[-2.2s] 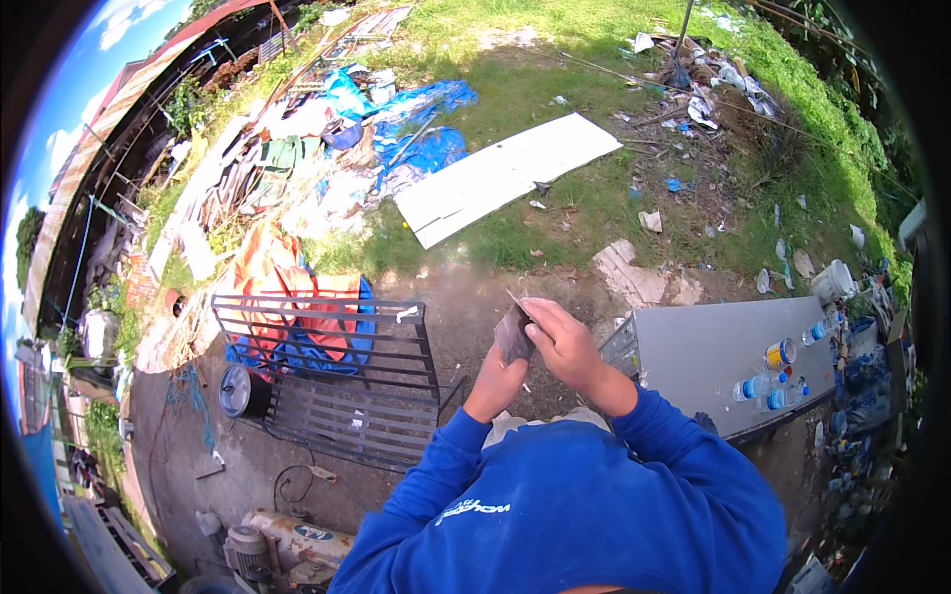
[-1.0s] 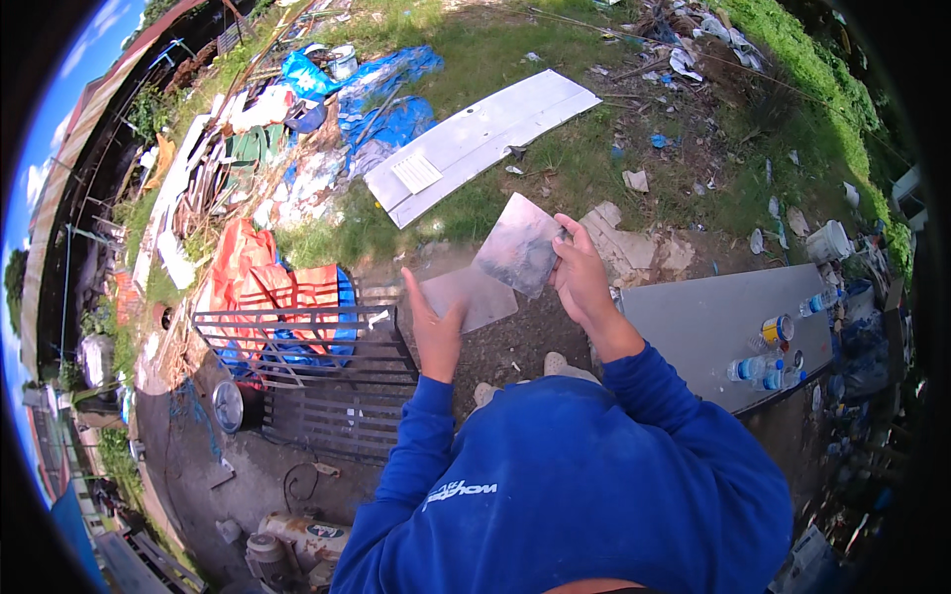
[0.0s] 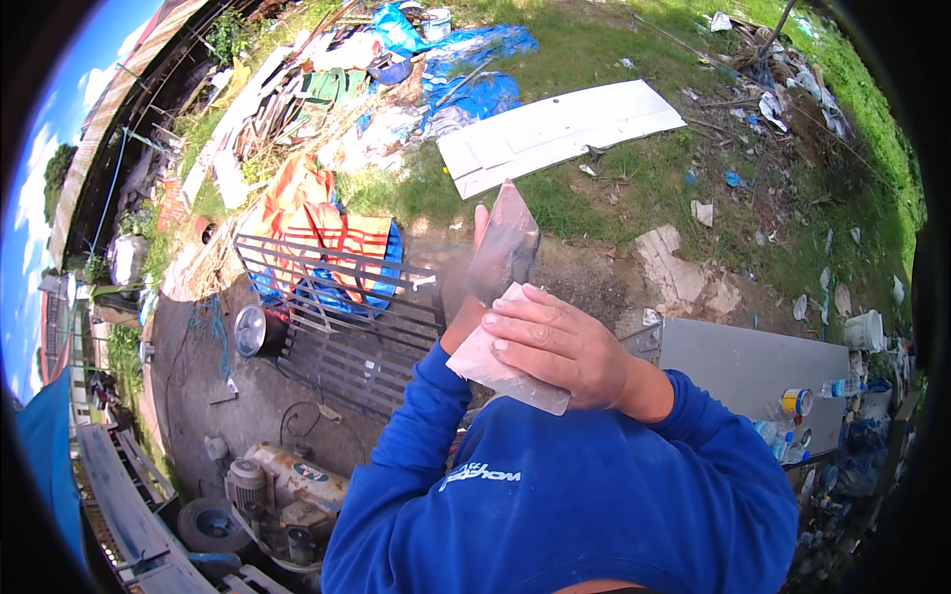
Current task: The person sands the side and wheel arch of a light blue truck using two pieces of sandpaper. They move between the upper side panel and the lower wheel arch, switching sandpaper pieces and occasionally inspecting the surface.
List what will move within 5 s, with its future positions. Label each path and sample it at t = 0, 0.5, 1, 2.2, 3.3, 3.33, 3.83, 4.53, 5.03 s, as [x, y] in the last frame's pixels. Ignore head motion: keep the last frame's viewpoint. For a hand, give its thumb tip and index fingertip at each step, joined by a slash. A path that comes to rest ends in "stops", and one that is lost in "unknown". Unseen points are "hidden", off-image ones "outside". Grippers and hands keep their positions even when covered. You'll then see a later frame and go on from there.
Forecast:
mottled grey-pink sheet: [504, 245] [518, 277] [484, 331] [685, 183] [788, 156] [791, 158] [845, 224] [878, 251] [900, 265]
plain pale pinkish-grey sheet: [505, 356] [515, 379] [502, 323] [723, 175] [800, 162] [805, 165] [854, 236] [881, 257] [900, 277]
left hand: [492, 232]/[517, 208] [528, 312]/[511, 251] [501, 366]/[478, 302] [681, 201]/[697, 182] [791, 138]/[794, 160] [796, 140]/[799, 162] [851, 218]/[845, 228] [885, 244]/[879, 257] [904, 257]/[902, 271]
right hand: [530, 358]/[509, 326] [512, 393]/[501, 360] [514, 346]/[502, 307] [720, 173]/[720, 165] [798, 161]/[795, 162] [802, 163]/[798, 164] [854, 233]/[851, 232] [880, 255]/[880, 257] [899, 274]/[898, 277]

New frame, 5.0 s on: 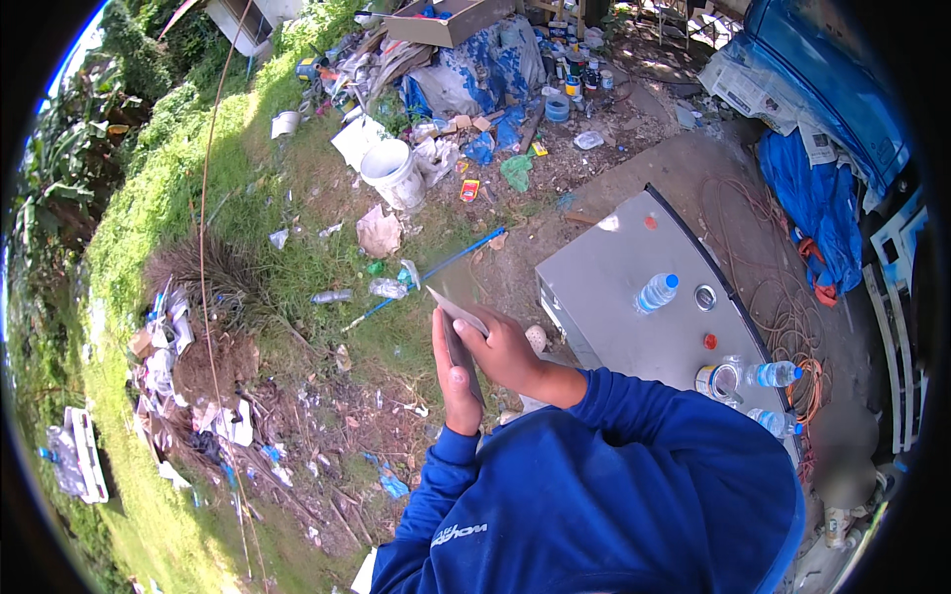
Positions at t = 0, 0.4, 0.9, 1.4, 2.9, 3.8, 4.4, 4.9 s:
mottled grey-pink sheet: [462, 358] [411, 205] [507, 148] [577, 137] [575, 224] [562, 282] [576, 295] [588, 287]
plain pale pinkish-grey sheet: [458, 312] [421, 218] [519, 149] [593, 145] [603, 293] [559, 285] [521, 236] [545, 233]
left hand: [444, 370]/[439, 311] [390, 207]/[394, 189] [495, 129]/[505, 130] [564, 127]/[588, 130] [599, 184]/[600, 222] [576, 270]/[609, 276] [539, 285]/[597, 297] [557, 276]/[601, 282]
right hand: [461, 327]/[457, 314] [426, 227]/[420, 217] [517, 152]/[518, 150] [578, 143]/[581, 149] [598, 290]/[610, 294] [548, 277]/[573, 288] [522, 249]/[543, 233] [540, 244]/[564, 232]

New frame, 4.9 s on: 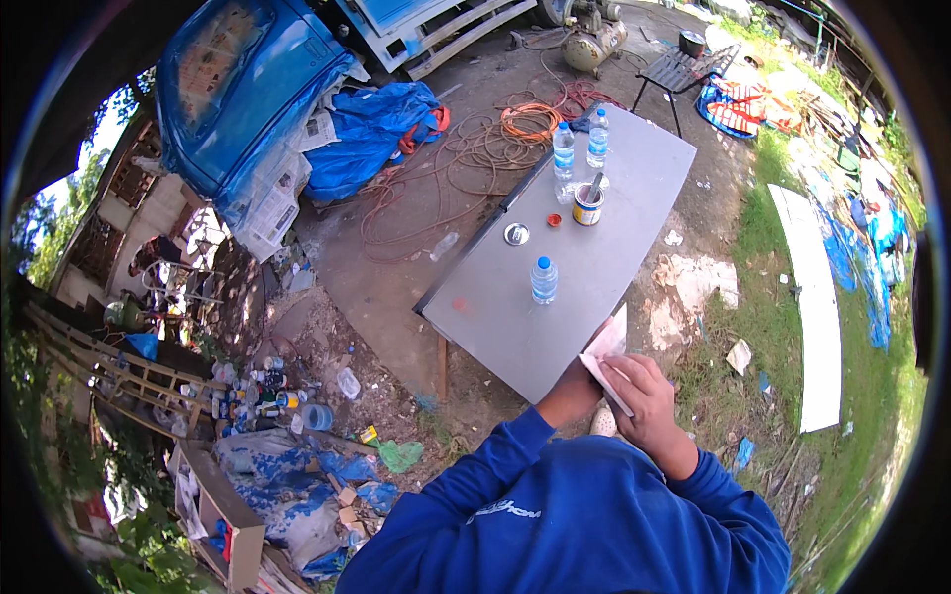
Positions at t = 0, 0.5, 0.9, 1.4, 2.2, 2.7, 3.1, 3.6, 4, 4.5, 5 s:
mottled grey-pink sheet: [611, 336] [607, 385] [576, 375] [625, 371] [620, 346] [599, 356] [647, 314] [661, 319] [648, 330] [648, 340] [666, 362]
plain pale pinkish-grey sheet: [605, 383] [644, 317] [656, 344] [665, 312] [644, 364] [685, 340] [618, 321] [665, 313] [653, 324] [629, 335] [668, 342]
left hand: [605, 369]/[603, 324] [595, 403]/[601, 363] [557, 363]/[570, 352] [623, 379]/[624, 360] [600, 353]/[620, 342] [590, 369]/[594, 343] [618, 339]/[618, 327] [659, 342]/[659, 305] [647, 352]/[649, 314] [631, 355]/[632, 332] [651, 374]/[666, 342]
right hand: [614, 386]/[605, 363] [647, 321]/[641, 312] [649, 356]/[649, 329] [680, 295]/[685, 284] [661, 386]/[662, 376] [712, 337]/[700, 329] [690, 329]/[682, 317] [695, 323]/[683, 297] [681, 338]/[672, 309] [661, 362]/[668, 352] [702, 362]/[686, 341]

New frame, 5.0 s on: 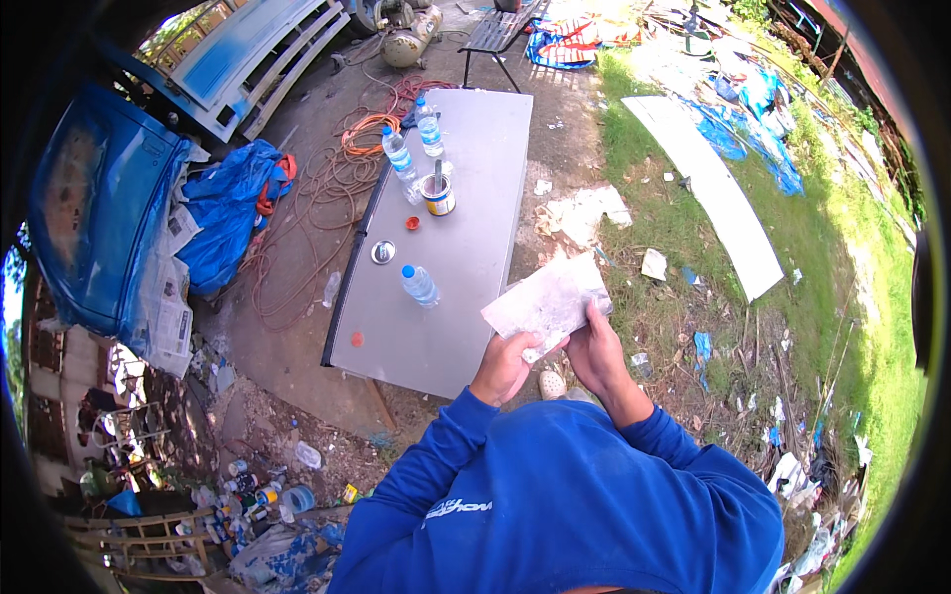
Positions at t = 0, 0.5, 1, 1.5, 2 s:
mottled grey-pink sheet: [550, 319] [566, 291] [544, 299] [538, 307] [531, 315]
plain pale pinkish-grey sheet: [544, 298] [563, 338] [554, 335] [571, 315] [537, 345]
left hand: [538, 339]/[543, 300] [565, 337]/[567, 286] [556, 324]/[548, 287] [554, 331]/[541, 288] [534, 350]/[539, 318]
right hand: [591, 301]/[566, 288] [569, 348]/[560, 320] [552, 344]/[546, 317] [569, 324]/[562, 296] [541, 355]/[527, 328]

